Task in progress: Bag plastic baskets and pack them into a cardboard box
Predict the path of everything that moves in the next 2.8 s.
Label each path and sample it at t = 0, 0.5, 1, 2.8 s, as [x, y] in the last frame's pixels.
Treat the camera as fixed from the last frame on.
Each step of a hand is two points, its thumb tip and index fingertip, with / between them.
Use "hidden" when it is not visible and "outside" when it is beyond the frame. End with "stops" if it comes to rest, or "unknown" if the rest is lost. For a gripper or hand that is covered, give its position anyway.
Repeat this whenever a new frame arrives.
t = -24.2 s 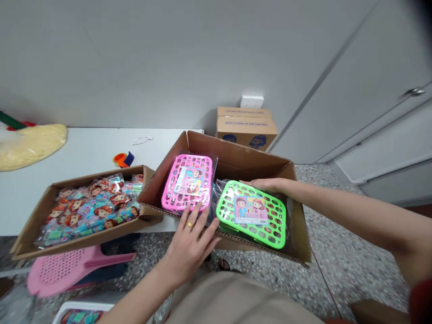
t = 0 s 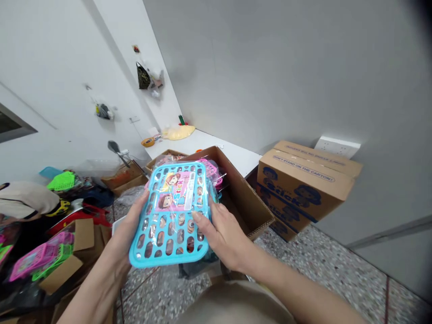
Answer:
blue plastic basket in clear bag: [171, 213] [168, 156] [181, 155] [189, 163]
right hand: [196, 213]/[195, 194] [178, 162]/[187, 152] [186, 164]/[188, 170] [254, 213]/[266, 204]

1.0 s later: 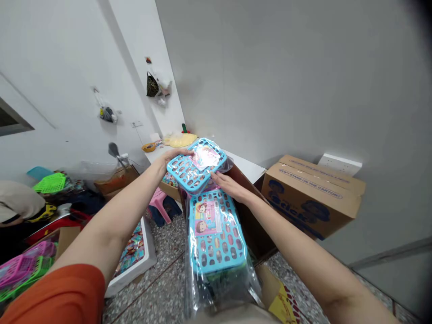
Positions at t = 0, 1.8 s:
blue plastic basket in clear bag: [197, 164] [203, 171]
left hand: [194, 155]/[196, 160] [183, 168]/[180, 162]
right hand: [211, 173]/[208, 179] [277, 228]/[285, 219]

